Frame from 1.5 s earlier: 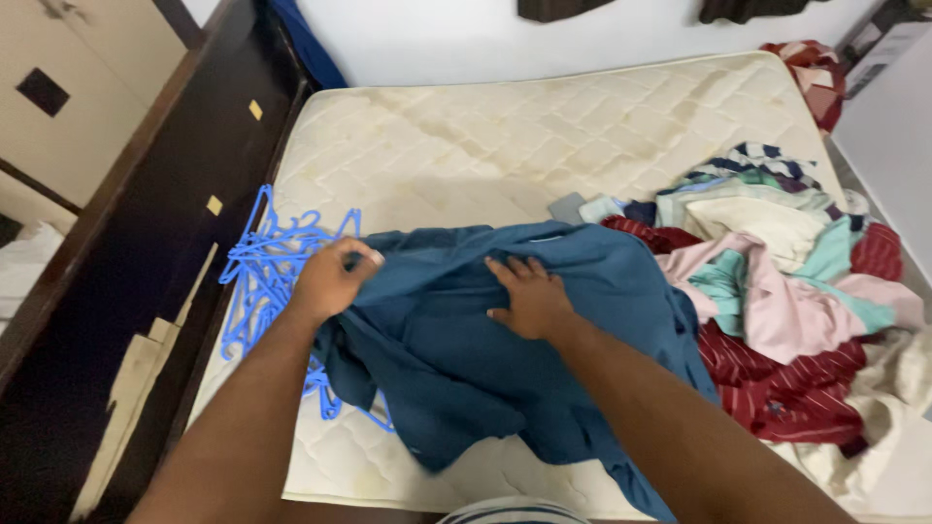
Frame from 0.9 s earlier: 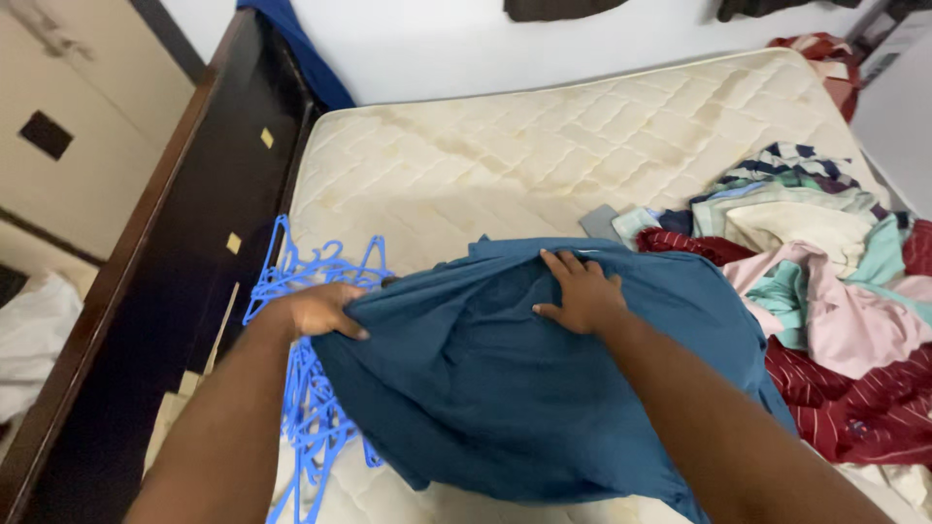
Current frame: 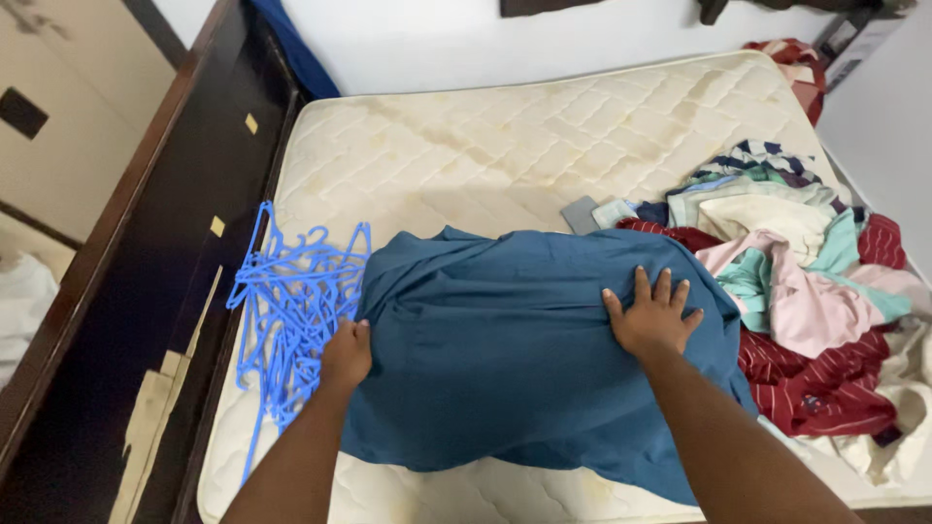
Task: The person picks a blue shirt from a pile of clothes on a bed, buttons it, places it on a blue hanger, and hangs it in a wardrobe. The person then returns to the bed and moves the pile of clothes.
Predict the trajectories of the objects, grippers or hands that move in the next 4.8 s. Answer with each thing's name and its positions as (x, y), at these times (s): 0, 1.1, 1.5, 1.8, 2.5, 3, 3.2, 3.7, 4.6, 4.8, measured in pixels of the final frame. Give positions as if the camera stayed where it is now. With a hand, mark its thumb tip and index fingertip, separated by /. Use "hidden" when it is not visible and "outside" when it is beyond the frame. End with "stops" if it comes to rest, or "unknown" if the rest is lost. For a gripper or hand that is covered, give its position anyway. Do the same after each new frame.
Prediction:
teal blue button-up shirt: (532, 349) (559, 321) stops
left hand: (364, 322)/(357, 333) (237, 464)/(217, 434) (184, 475)/(173, 441) (202, 451)/(193, 418) (221, 365)/(211, 344) (235, 329)/(231, 312) (240, 324)/(237, 303) (257, 300)/(257, 275) (263, 282)/(268, 286) (257, 274)/(262, 277)
right hand: (606, 293)/(643, 268) (398, 372)/(404, 326) (321, 428)/(319, 380) (320, 414)/(321, 367) (321, 334)/(322, 298) (310, 310)/(315, 280) (307, 303)/(315, 275) (323, 289)/(332, 265) (358, 271)/(362, 269) (352, 262)/(357, 259)

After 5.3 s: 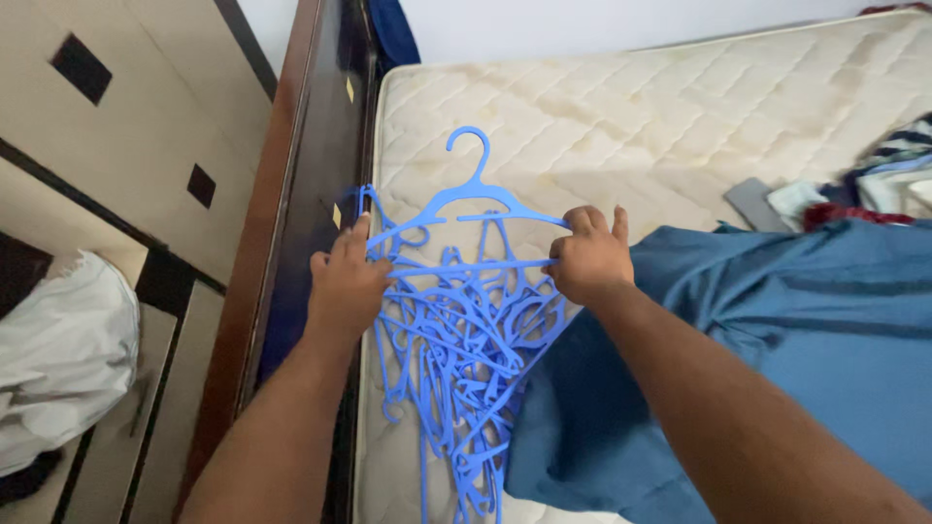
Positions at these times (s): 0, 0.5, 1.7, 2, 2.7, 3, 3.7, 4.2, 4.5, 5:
teal blue button-up shirt: (757, 357) (757, 357) (757, 357) (757, 357) (700, 384) (699, 383) (677, 377) (670, 380) (692, 375) (673, 370)
blue plastic hanger: (473, 227) (535, 277) outside outside outside outside outside outside outside outside
left hand: (391, 285)/(382, 270) (431, 336)/(421, 266) outside outside (728, 310)/(699, 278) (704, 264)/(680, 264) (830, 328)/(821, 293) (812, 316)/(811, 309) (815, 309)/(812, 299) (852, 316)/(848, 304)
right hand: (547, 269)/(555, 255) (645, 338)/(674, 255) outside outside outside outside outside outside outside outside

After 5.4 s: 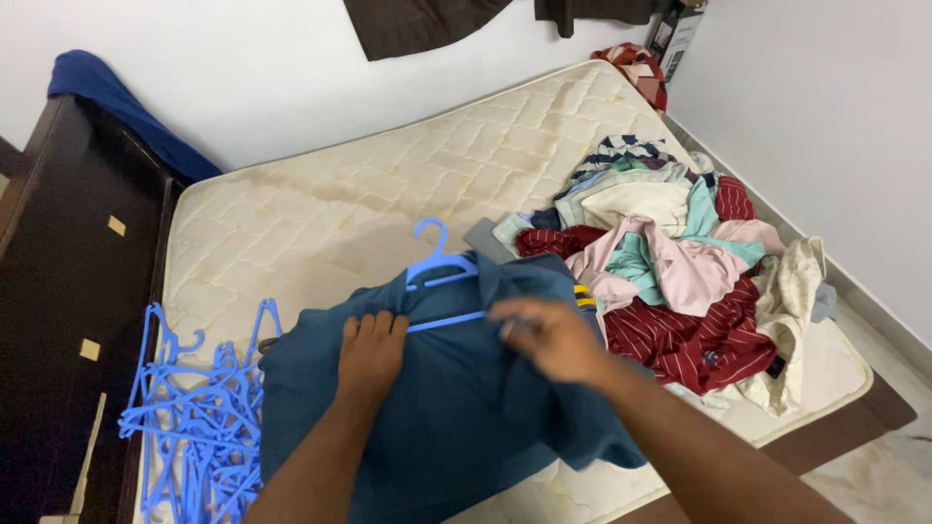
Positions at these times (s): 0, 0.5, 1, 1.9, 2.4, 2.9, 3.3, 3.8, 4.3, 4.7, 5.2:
teal blue button-up shirt: (444, 393) (433, 409) (430, 407) (447, 381) (459, 396) (451, 392) (466, 393) (450, 394) (434, 387) (427, 382) (417, 385)
blue plastic hanger: (441, 288) (437, 294) (437, 294) (437, 294) (437, 294) (437, 294) (437, 294) (425, 296) (420, 283) (412, 279) (412, 279)
left hand: (396, 335)/(399, 322) (386, 326)/(374, 317) (386, 306)/(381, 304) (351, 278)/(339, 279) (416, 375)/(370, 351) (473, 416)/(418, 401) (401, 337)/(365, 332) (382, 308)/(360, 315) (423, 281)/(413, 284) (399, 355)/(387, 334) (384, 342)/(380, 331)
right hand: (509, 336)/(495, 317) (513, 342)/(509, 305) (508, 326)/(503, 297) (513, 318)/(502, 302) (509, 304)/(498, 290) (490, 305)/(484, 292) (501, 304)/(487, 285) (479, 300)/(487, 291) (474, 288)/(483, 286) (473, 289)/(480, 282) (404, 295)/(405, 286)

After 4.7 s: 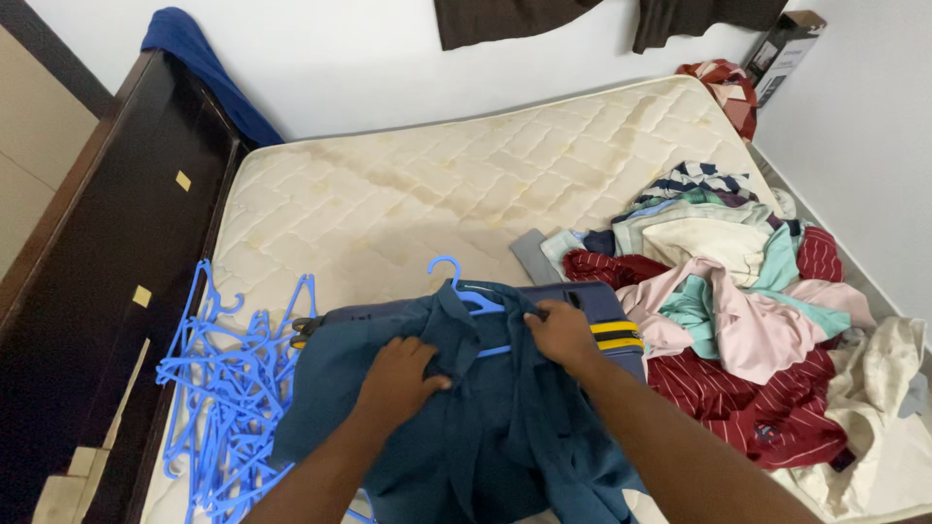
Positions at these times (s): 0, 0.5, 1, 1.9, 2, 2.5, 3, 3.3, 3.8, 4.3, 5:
teal blue button-up shirt: (466, 405) (456, 410) (458, 409) (460, 414) (462, 411) (477, 410) (480, 409) (484, 415) (490, 414) (488, 417) (489, 424)
left hand: (443, 375)/(434, 350) (430, 358)/(427, 345) (438, 361)/(437, 353) (457, 356)/(449, 350) (458, 354)/(449, 350) (470, 369)/(457, 361) (449, 357)/(448, 352) (471, 377)/(446, 359) (472, 378)/(467, 366) (469, 383)/(471, 385) (482, 383)/(485, 389)
right hand: (529, 316)/(537, 309) (459, 316)/(461, 305) (484, 396)/(503, 383) (610, 425)/(625, 432) (622, 417)/(627, 426) (627, 326)/(656, 310) (493, 364)/(488, 369) (492, 358)/(489, 357) (503, 353)/(499, 354) (484, 399)/(496, 373) (496, 376)/(495, 385)

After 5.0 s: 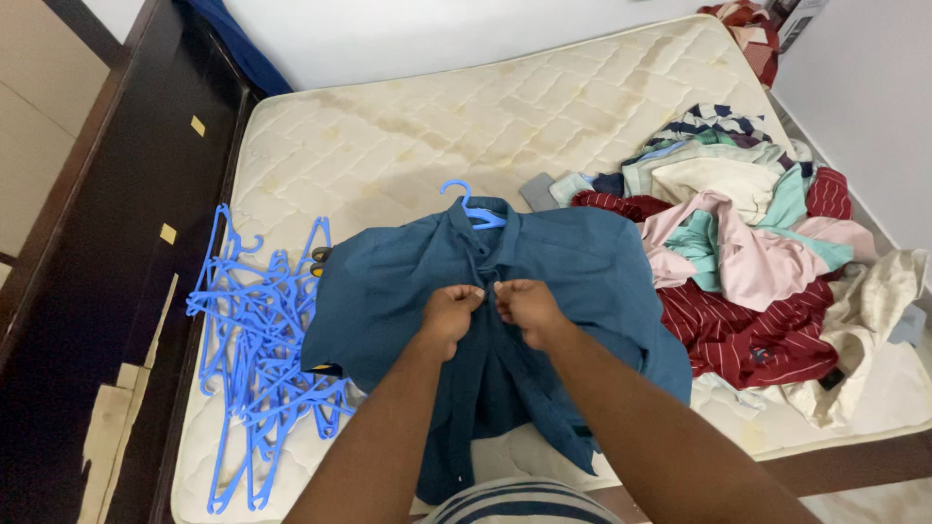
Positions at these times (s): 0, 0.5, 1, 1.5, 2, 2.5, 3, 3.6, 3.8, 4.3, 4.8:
left hand: (482, 290)/(485, 297) (482, 292)/(485, 299) (476, 291)/(480, 296) (481, 290)/(484, 297) (484, 297)/(486, 300) (488, 293)/(490, 298) (485, 289)/(488, 295) (481, 287)/(484, 294) (482, 286)/(485, 300) (479, 292)/(484, 297) (387, 280)/(345, 278)
right hand: (495, 286)/(494, 295) (495, 285)/(492, 294) (486, 297)/(484, 293) (485, 299)/(484, 292) (489, 300)/(491, 296) (497, 291)/(493, 288) (495, 295)/(493, 291) (489, 297)/(485, 292) (489, 299)/(487, 294) (488, 297)/(487, 296) (589, 268)/(616, 263)

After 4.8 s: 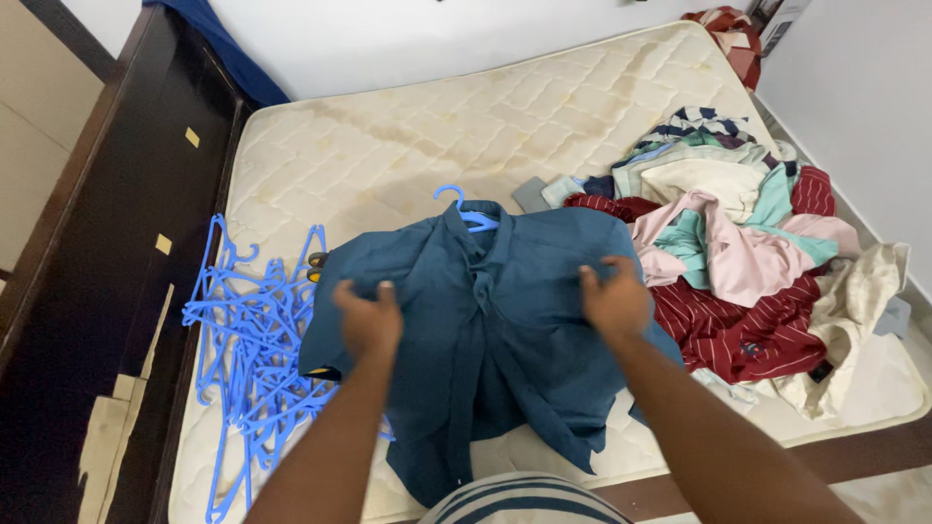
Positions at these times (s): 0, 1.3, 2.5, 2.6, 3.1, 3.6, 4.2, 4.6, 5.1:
teal blue button-up shirt: (485, 323) (478, 294) (487, 304) stops
left hand: (385, 287)/(344, 286) (393, 267)/(368, 253) (482, 307)/(478, 298) (485, 307)/(481, 299) (485, 304)/(481, 303) (492, 303)/(495, 305) (490, 300)/(492, 306) (486, 299)/(493, 305) (483, 298)/(470, 283)
right hand: (585, 270)/(611, 264) (512, 292)/(523, 284) (501, 296)/(498, 302) (500, 295)/(497, 301) (499, 316)/(508, 307) (501, 303)/(502, 300) (502, 300)/(495, 301) stops

